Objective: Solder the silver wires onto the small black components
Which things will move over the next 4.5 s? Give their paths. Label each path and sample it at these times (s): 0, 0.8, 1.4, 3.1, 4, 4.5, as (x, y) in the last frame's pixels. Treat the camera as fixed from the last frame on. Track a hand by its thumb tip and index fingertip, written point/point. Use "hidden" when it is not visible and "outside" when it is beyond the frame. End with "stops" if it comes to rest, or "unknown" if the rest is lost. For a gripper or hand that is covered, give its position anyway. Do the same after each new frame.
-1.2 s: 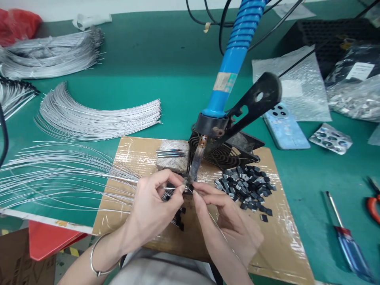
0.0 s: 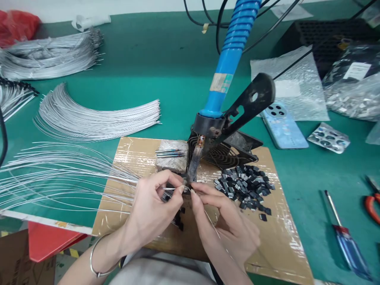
thin solder wire: (214, 226) (213, 225) (213, 225) hidden (226, 230) (226, 231)
bunch of silver wires: (89, 171) (88, 171) (89, 171) (93, 169) (99, 167) (97, 167)
left hand: (181, 188)/(185, 194) (180, 189)/(183, 195) (181, 188)/(183, 195) (173, 191)/(170, 196) (183, 184)/(179, 190) (182, 186)/(177, 190)

